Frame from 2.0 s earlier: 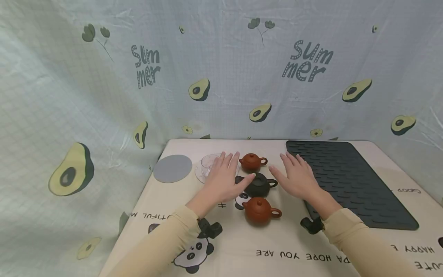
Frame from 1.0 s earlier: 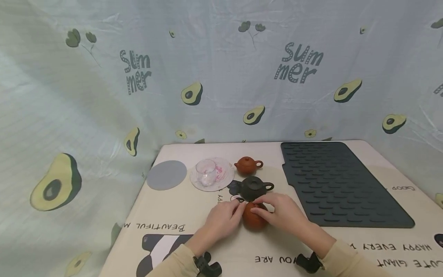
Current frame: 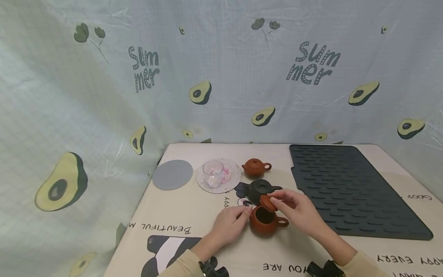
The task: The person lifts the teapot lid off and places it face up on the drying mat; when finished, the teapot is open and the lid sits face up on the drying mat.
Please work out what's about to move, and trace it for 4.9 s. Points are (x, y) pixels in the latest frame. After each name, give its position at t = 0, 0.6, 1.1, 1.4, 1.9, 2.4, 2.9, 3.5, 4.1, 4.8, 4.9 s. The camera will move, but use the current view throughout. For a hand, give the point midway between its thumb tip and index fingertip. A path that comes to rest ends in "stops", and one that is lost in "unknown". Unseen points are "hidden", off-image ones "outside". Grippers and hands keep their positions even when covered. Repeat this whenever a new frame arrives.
red-brown clay teapot lid: (267, 203) (275, 197) (276, 197) (275, 198) (280, 197) (287, 199) (288, 200) (298, 196) (305, 191) (313, 188) (314, 188)
right hand: (267, 199) (275, 192) (275, 191) (278, 192) (274, 195) (275, 197) (277, 198) (288, 192) (297, 187) (309, 185) (310, 186)

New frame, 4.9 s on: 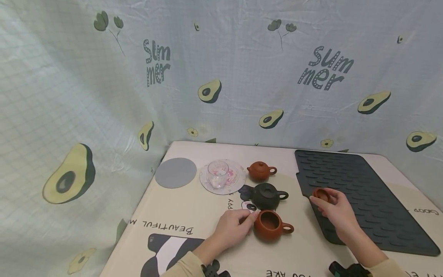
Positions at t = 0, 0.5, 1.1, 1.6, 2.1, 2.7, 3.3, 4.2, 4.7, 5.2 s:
red-brown clay teapot lid: (321, 195) (330, 196) (343, 196) (356, 197) (369, 195) (381, 189) (389, 191) (386, 193) (386, 191) (385, 186)
right hand: (316, 192) (324, 194) (339, 193) (352, 193) (367, 194) (381, 190) (389, 192) (388, 192) (388, 190) (395, 192)

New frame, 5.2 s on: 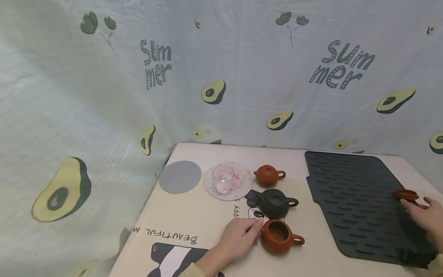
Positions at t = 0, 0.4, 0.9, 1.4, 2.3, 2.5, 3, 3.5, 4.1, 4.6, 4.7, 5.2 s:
black clay teapot lid: (274, 197) (274, 197) (274, 197) (274, 197) (274, 197) (273, 197) (274, 196) (275, 195) (278, 193) (284, 189) (285, 189) (292, 184)
left hand: (257, 230) (257, 228) (254, 220) (254, 206) (255, 196) stops
right hand: (416, 200) (391, 179) (326, 174) (291, 185) (274, 195) (273, 195) (273, 195) (274, 194) (277, 191) (283, 186) (285, 186) (290, 181)

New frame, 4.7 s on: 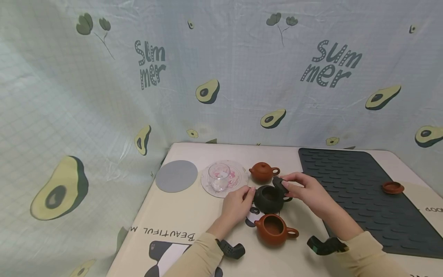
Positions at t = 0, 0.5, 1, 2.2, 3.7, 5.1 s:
black clay teapot lid: (280, 185) (286, 180) (291, 180) (301, 186) (333, 184) (360, 179)
right hand: (279, 182) (284, 177) (290, 176) (293, 187) (326, 181) (359, 180)

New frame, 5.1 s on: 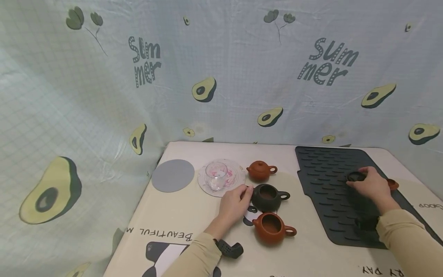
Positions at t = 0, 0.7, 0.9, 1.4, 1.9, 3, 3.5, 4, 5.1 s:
left hand: (248, 192) (248, 192) (249, 192) (248, 192) (248, 193) (246, 188) (248, 174) stops
right hand: (355, 178) (353, 180) (353, 179) (354, 179) (354, 178) (298, 152) (262, 159) (257, 164) (256, 164)

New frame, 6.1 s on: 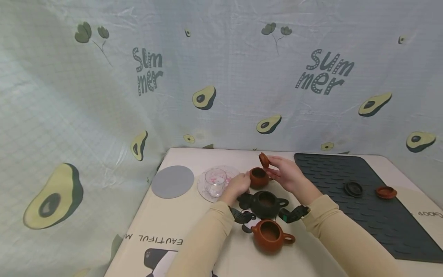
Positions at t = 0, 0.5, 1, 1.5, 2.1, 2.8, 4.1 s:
red-brown clay teapot lid: (264, 161) (270, 161) (277, 164) (292, 167) (305, 177) (316, 180) hidden
right hand: (264, 158) (271, 159) (279, 159) (287, 161) (296, 176) (311, 183) unknown

